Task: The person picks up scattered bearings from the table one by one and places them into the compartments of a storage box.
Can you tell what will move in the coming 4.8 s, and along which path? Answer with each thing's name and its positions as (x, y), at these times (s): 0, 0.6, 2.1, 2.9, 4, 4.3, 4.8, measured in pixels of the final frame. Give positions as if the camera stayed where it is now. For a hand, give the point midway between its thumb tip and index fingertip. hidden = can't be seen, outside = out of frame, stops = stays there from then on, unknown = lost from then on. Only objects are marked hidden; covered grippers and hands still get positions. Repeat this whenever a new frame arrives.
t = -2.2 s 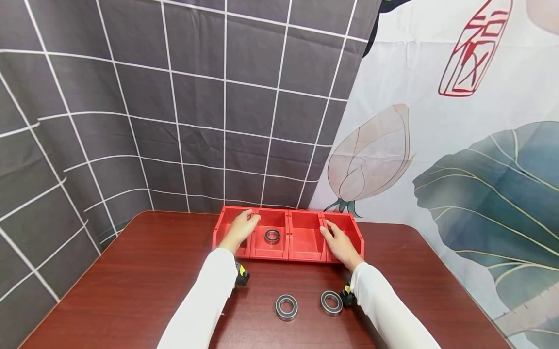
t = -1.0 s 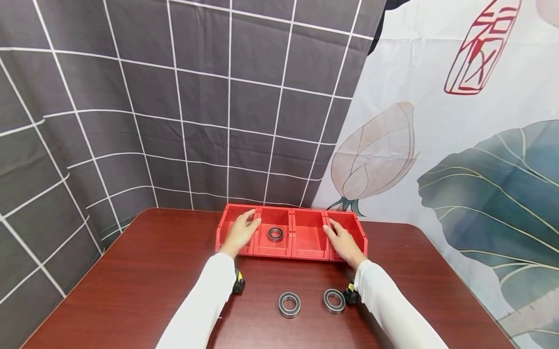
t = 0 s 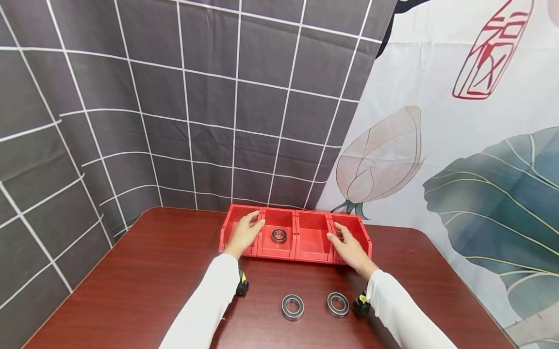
right hand: (335, 229) (335, 234) (330, 294) (331, 308) stops

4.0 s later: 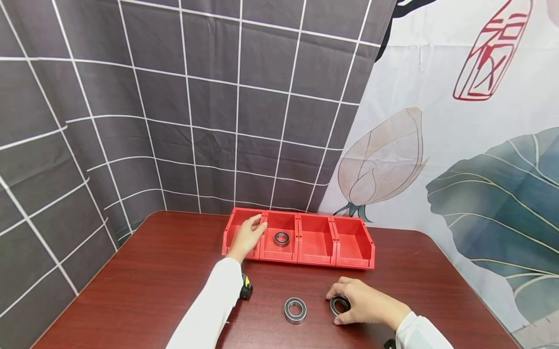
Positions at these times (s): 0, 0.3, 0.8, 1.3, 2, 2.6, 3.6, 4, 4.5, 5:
black and silver ball bearing: (341, 306) (340, 306) (340, 303) (336, 295) (331, 274) (327, 259) (321, 246) (318, 244) (314, 242) (312, 239)
right hand: (334, 314) (334, 314) (334, 310) (330, 299) (326, 276) (321, 259) (316, 248) (313, 246) (309, 242) (307, 239)

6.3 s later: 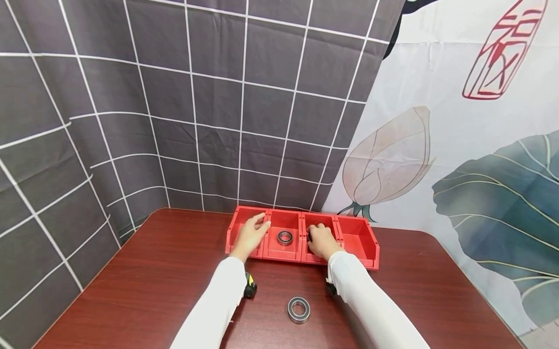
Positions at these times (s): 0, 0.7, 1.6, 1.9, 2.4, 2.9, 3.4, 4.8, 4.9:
right hand: (311, 238) (311, 239) (310, 239) (311, 238) (312, 239) (311, 245) (312, 254) (293, 312) (293, 314)

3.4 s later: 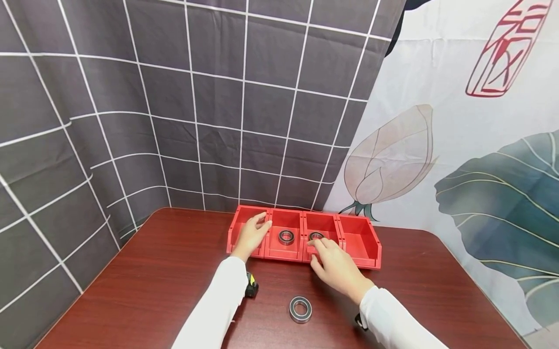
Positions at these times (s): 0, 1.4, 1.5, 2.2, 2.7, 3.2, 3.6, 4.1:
black and silver ball bearing: (300, 309) (300, 309) (300, 309) (300, 310) (300, 310) (301, 311) (303, 312) (311, 305)
right hand: (313, 254) (295, 312) (295, 314) (295, 320) (294, 319) (294, 320) (295, 321) (304, 312)

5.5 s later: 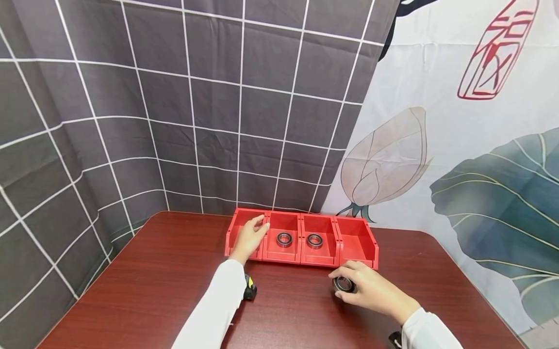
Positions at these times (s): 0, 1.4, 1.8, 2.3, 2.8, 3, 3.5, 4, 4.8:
black and silver ball bearing: (344, 283) (357, 253) (357, 251) (354, 248) (353, 245) (352, 243) stops
right hand: (338, 288) (353, 255) (352, 252) (350, 248) (350, 245) (349, 244) stops

